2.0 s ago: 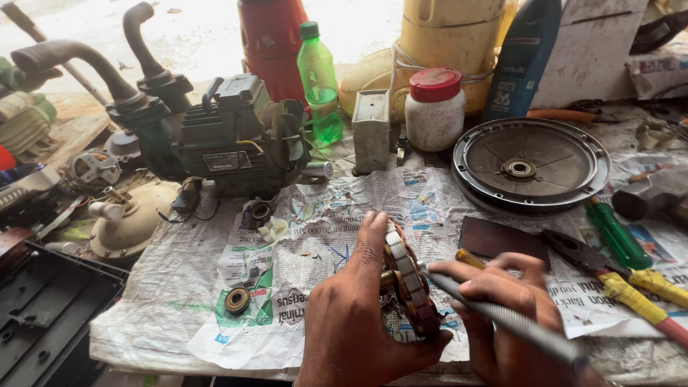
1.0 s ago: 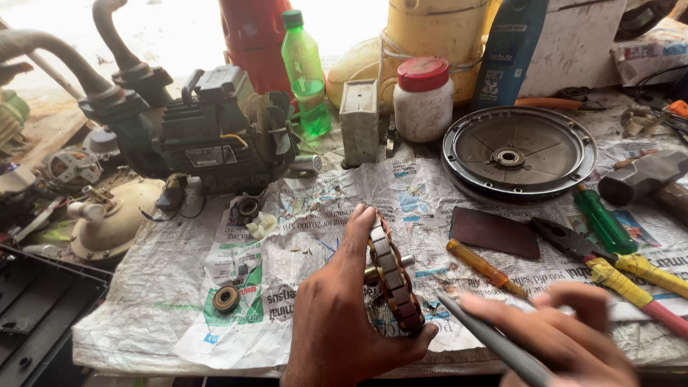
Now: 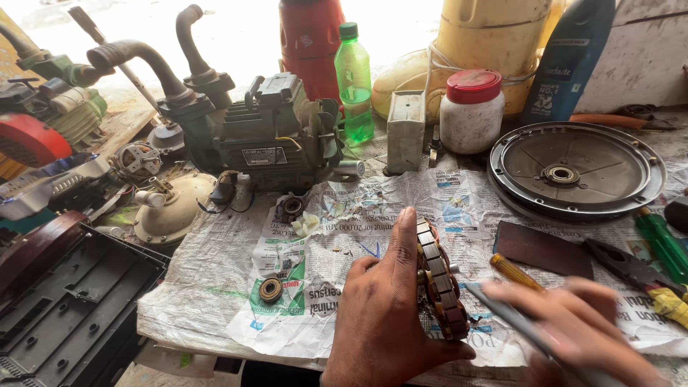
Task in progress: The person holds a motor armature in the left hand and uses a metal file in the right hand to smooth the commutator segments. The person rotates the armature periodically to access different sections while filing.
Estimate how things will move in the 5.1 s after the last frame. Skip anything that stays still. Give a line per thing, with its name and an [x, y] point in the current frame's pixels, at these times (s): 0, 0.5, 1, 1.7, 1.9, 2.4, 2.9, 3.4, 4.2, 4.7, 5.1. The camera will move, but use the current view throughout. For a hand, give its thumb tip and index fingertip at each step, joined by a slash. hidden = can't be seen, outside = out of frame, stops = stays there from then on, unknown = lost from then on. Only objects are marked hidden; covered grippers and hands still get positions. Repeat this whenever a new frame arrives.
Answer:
round motor armature with copper windings: [440, 278] [440, 280] [443, 292] [447, 297] [448, 297] [447, 296] [445, 296] [445, 293] [449, 295] [436, 287] [435, 285]
long gray metal file: [541, 339] [564, 359] [559, 330] [582, 378] [545, 325] [573, 367] [570, 377] [572, 344] [561, 344] [572, 376] [528, 311]
left hand: [470, 359]/[397, 209] [457, 339]/[405, 213] [471, 351]/[414, 226] [477, 360]/[421, 230] [473, 360]/[421, 229] [481, 359]/[422, 228] [480, 359]/[418, 228] [470, 356]/[413, 226] [473, 354]/[416, 223] [470, 356]/[402, 214] [466, 348]/[402, 214]
right hand: [495, 314]/[505, 295] [529, 337]/[525, 317] [519, 350]/[517, 295] [535, 370]/[539, 349] [520, 336]/[541, 324] [562, 336]/[551, 316] [537, 354]/[543, 340] [531, 321]/[518, 296] [499, 343]/[506, 300] [545, 368]/[508, 298] [507, 335]/[497, 299]

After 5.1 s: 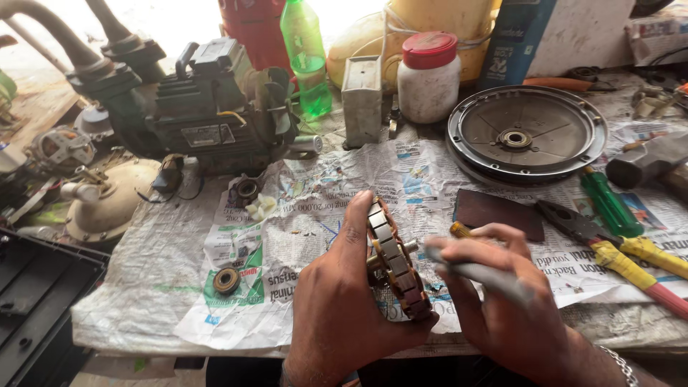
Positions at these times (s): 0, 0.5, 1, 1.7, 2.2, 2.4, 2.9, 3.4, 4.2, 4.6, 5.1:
long gray metal file: [486, 275] [540, 340] [521, 315] [527, 348] [527, 347] [503, 296] [521, 325] [514, 326] [497, 292] [512, 320] [499, 294]
left hand: [429, 317]/[360, 190] [439, 323]/[356, 196] [444, 319]/[358, 190] [441, 319]/[358, 196] [442, 320]/[357, 191] [438, 317]/[354, 193] [436, 309]/[348, 189] [437, 316]/[350, 194] [434, 307]/[349, 192] [439, 310]/[351, 188] [434, 301]/[349, 189]
right hand: [467, 300]/[457, 266] [512, 340]/[512, 319] [500, 331]/[497, 295] [503, 313]/[475, 280] [504, 336]/[506, 310] [478, 310]/[495, 288] [486, 300]/[486, 275] [503, 326]/[503, 311] [468, 300]/[457, 267] [477, 298]/[460, 269] [462, 305]/[465, 289]

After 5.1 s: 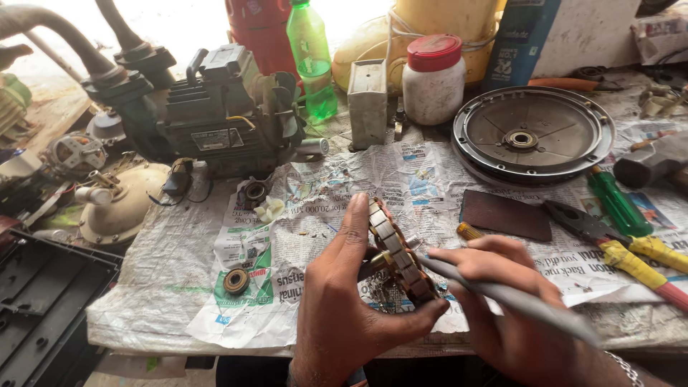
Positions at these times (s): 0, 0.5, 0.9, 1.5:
long gray metal file: [505, 296] [526, 319] [516, 308] [522, 310]
left hand: [440, 302]/[354, 191] [441, 318]/[357, 190] [437, 321]/[365, 192] [446, 326]/[373, 194]
right hand: [468, 306]/[472, 291] [454, 285]/[482, 273] [479, 312]/[500, 294] [488, 293]/[475, 257]

